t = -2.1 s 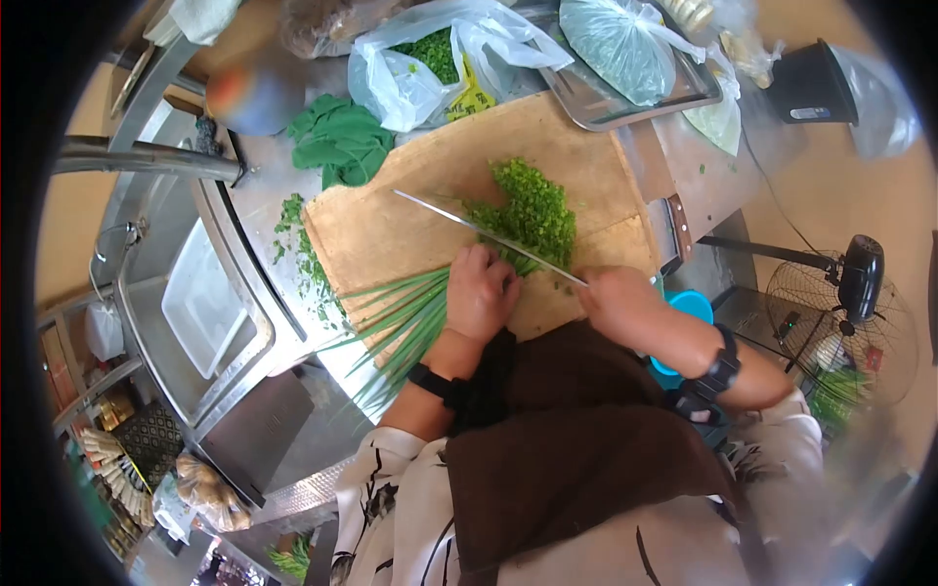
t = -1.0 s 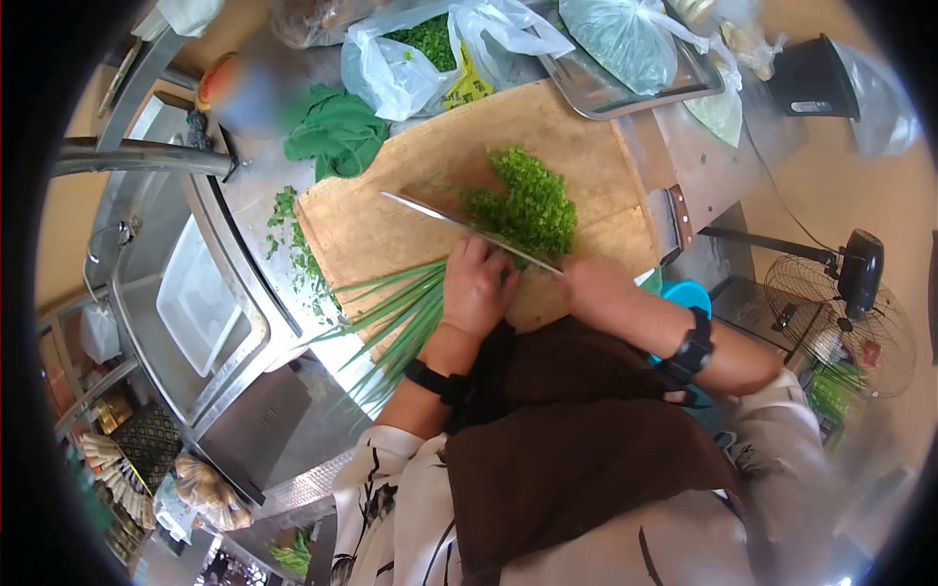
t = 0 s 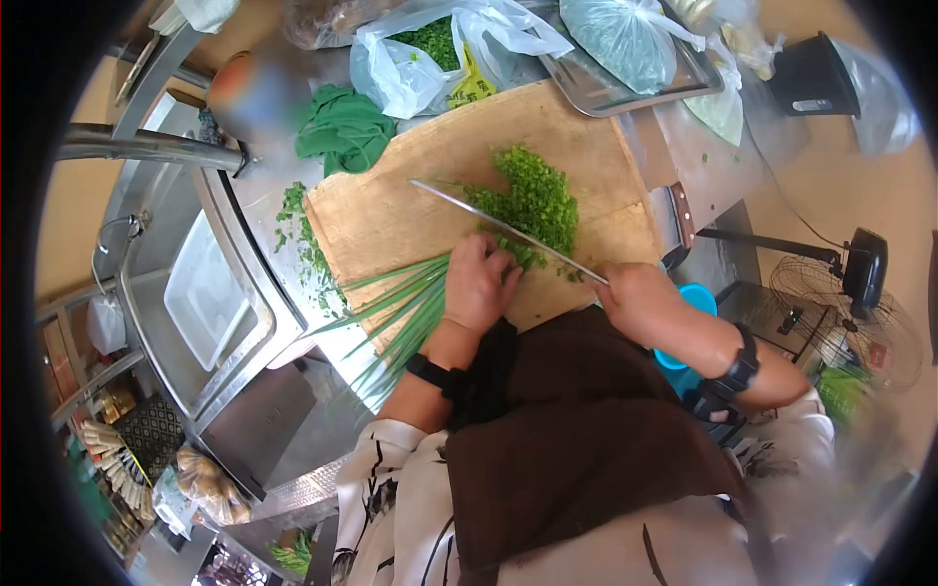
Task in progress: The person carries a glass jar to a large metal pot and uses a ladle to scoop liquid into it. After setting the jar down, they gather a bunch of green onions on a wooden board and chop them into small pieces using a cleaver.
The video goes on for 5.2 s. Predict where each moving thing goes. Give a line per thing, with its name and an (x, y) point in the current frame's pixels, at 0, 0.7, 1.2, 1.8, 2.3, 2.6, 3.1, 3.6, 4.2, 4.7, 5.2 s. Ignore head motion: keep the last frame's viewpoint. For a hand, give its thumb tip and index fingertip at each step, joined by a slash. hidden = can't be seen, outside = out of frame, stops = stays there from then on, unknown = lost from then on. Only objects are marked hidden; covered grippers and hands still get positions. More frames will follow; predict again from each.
steel cleaver with wooden handle: (513, 231) (496, 216) (485, 224) (523, 172) stops
bunch of green onions: (437, 283) (436, 286) (436, 285) (447, 281) (492, 277) (481, 276) (469, 285) (471, 286) (472, 283) (467, 285) (439, 288)
left hand: (513, 274)/(508, 266) (515, 271)/(510, 263) (517, 278)/(510, 267) (501, 251)/(498, 235) (484, 230)/(471, 228) (463, 228)/(441, 229) (480, 260)/(457, 258) (496, 264)/(486, 260) stops
right hand: (595, 289)/(602, 288) (575, 275)/(581, 275) (562, 287)/(577, 286) (593, 213)/(600, 194) (548, 263)/(563, 256) (530, 288)/(551, 292) (485, 264)/(493, 267) (501, 269)/(498, 276) (505, 271)/(496, 273) (530, 246)/(520, 215) (508, 242)/(495, 218)

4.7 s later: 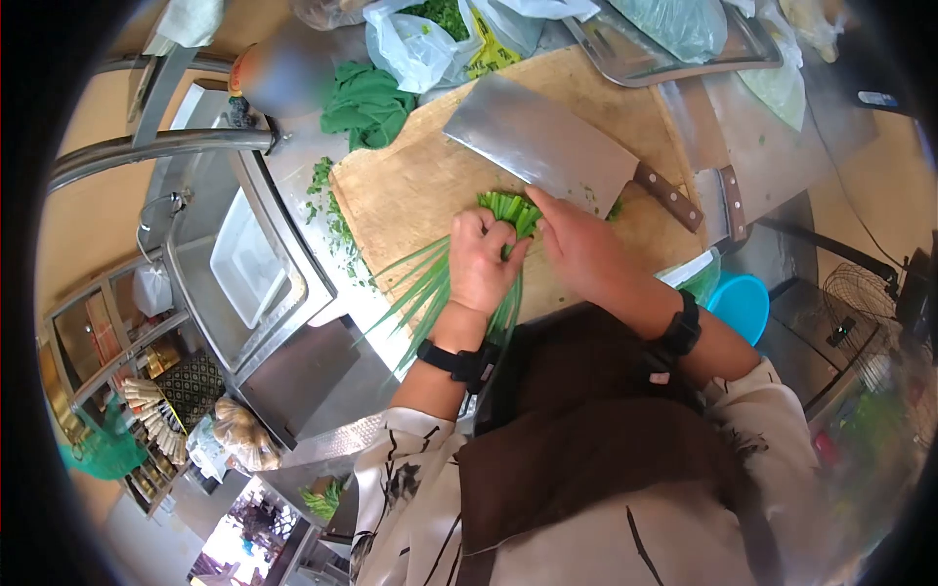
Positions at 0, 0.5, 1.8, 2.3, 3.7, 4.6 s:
steel cleaver with wooden handle: (550, 146) (550, 146) (522, 214) (492, 193) (485, 200) (482, 192)
bunch of green onions: (478, 267) (451, 268) (446, 273) stops
left hand: (521, 244)/(509, 241) (517, 245)/(504, 242) (523, 238)/(515, 222) (522, 237)/(513, 225) (522, 242)/(513, 229) (521, 246)/(511, 241)
right hand: (546, 230)/(537, 196) (524, 224)/(511, 197) (629, 278)/(611, 250) (581, 247)/(590, 242) (575, 247)/(585, 246) (576, 243)/(580, 238)

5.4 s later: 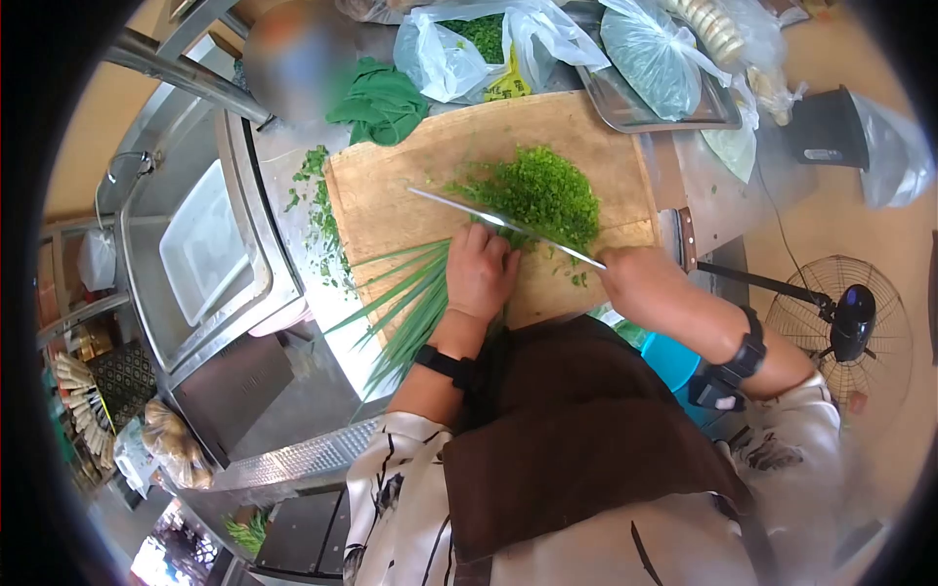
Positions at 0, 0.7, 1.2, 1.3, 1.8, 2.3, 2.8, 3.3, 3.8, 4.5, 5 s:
steel cleaver with wooden handle: (510, 226) (508, 240) (482, 210) (499, 232) (475, 214) (459, 225) (510, 247) (494, 235) (467, 221) (477, 216) (491, 244)
left hand: (513, 255)/(506, 252) (512, 255)/(506, 249) (511, 261)/(505, 253) (510, 260)/(504, 253) (509, 261)/(505, 255) (508, 261)/(502, 256) (509, 260)/(503, 252) (507, 271)/(503, 258) stops
right hand: (608, 277)/(607, 274) (612, 288)/(609, 282) (570, 262)/(573, 258) (595, 281)/(594, 276) (555, 263)/(565, 260) (555, 268)/(560, 267) (596, 292)/(605, 292) (581, 282)/(591, 281) (552, 266)/(558, 264) (563, 269)/(565, 266) (578, 289)/(582, 289)

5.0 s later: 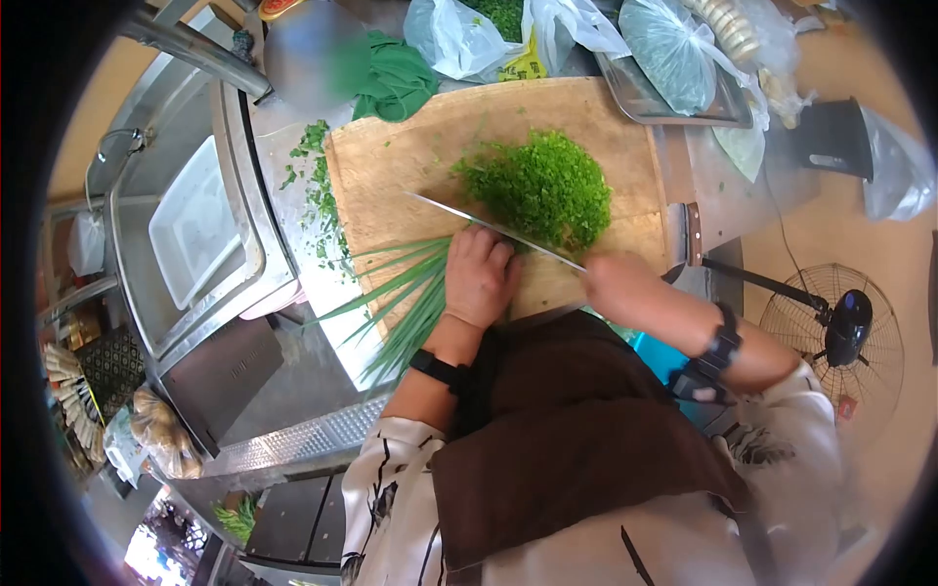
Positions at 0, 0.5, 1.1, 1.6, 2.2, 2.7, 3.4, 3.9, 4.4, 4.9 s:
steel cleaver with wooden handle: (501, 230) (520, 241) (500, 220) (467, 206) (553, 154) stops
bunch of green onions: (435, 274) (436, 277) (434, 280) (438, 278) (477, 262) (496, 263) (478, 269) (470, 265) (475, 267) (478, 263)
left hand: (516, 261)/(509, 251) (515, 261)/(510, 254) (514, 261)/(508, 255) (516, 262)/(512, 256) (531, 230)/(525, 221) (496, 208)/(474, 209) (497, 255)/(489, 245) (506, 255)/(504, 251) (512, 254)/(509, 248) (515, 252)/(516, 245)
right hand: (590, 280)/(593, 280) (603, 291)/(614, 290) (585, 277)/(594, 276) (555, 261)/(561, 260) (613, 208)/(631, 191) (545, 265)/(561, 267) (508, 255)/(506, 254) (516, 248)/(519, 260) (511, 268)/(509, 256) (544, 257)/(542, 240)

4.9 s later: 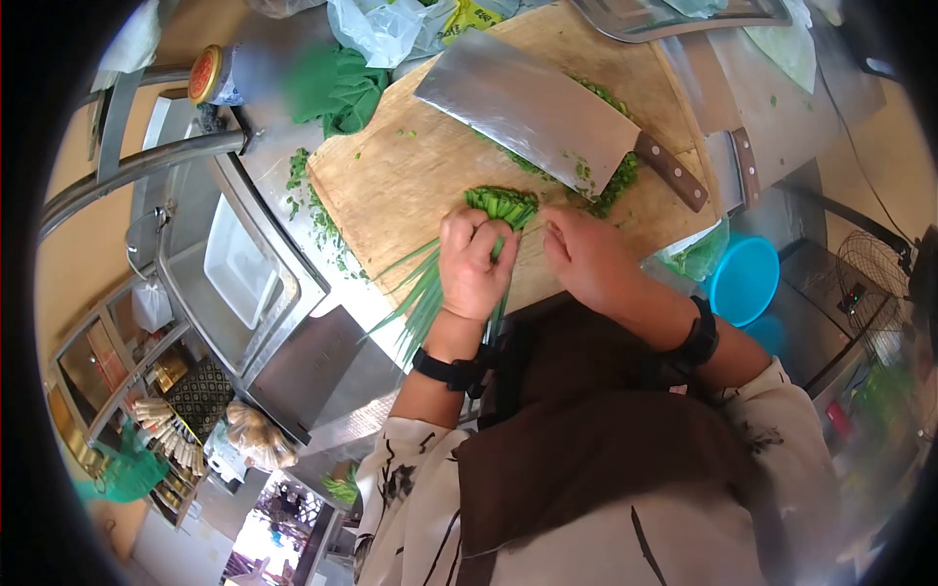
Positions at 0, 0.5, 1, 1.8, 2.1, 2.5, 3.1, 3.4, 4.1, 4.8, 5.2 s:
steel cleaver with wooden handle: (538, 114) (538, 114) (538, 114) (537, 114) (544, 115) (498, 194) (469, 182) (511, 225) (516, 231) (515, 221) (487, 200)
bunch of green onions: (469, 261) (467, 262) (469, 264) (436, 274) stops
right hand: (542, 240)/(538, 218) (523, 229)/(512, 201) (543, 249)/(541, 242) (647, 172)/(647, 142) (637, 164)/(637, 147) (621, 262)/(610, 242) (571, 239)/(583, 234) (620, 288)/(630, 284) (619, 298)/(630, 293) (609, 285)/(621, 284) (588, 272)/(598, 267)

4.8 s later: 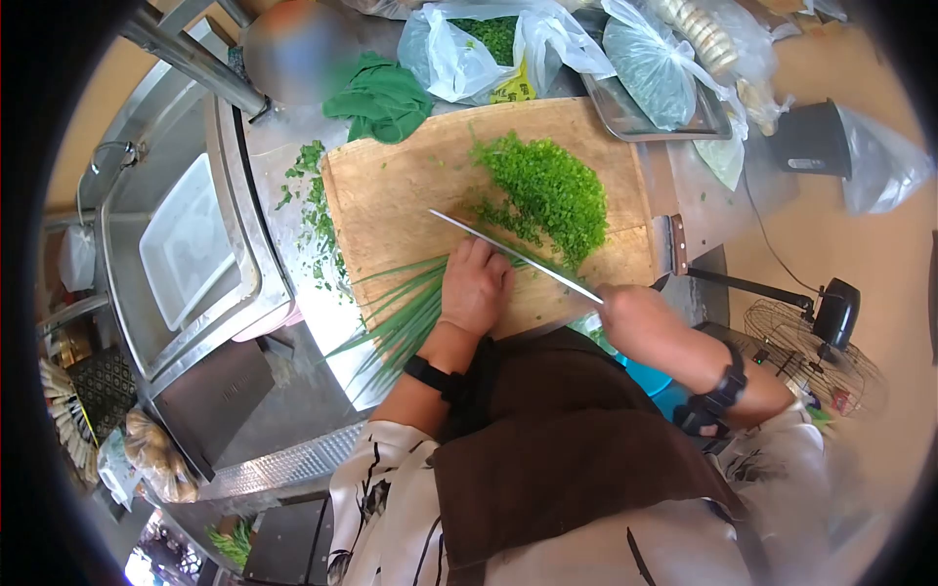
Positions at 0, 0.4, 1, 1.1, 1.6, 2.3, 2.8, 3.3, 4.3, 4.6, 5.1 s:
steel cleaver with wooden handle: (519, 255) (500, 233) (497, 236) (516, 263) (497, 233) (508, 253) (461, 238) (481, 254) (504, 269) (456, 254) (501, 266)
bunch of green onions: (432, 290) (431, 294) (429, 295) (429, 295) (427, 298) (428, 299) (426, 299) (425, 299) stops
left hand: (507, 267)/(503, 269) (507, 271)/(503, 268) (505, 275)/(503, 272) (505, 274)/(503, 271) (504, 278)/(504, 272) (500, 280)/(502, 274) (504, 281)/(503, 273) (499, 280)/(500, 274) stops
right hand: (597, 307)/(604, 308) (585, 293)/(590, 293) (577, 293)/(586, 292) (600, 312)/(606, 310) (585, 295)/(585, 288) (594, 306)/(598, 304) (541, 282)/(551, 282) (571, 301)/(574, 298) (592, 316)/(596, 313) (546, 294)/(555, 292) (584, 321)/(587, 317)

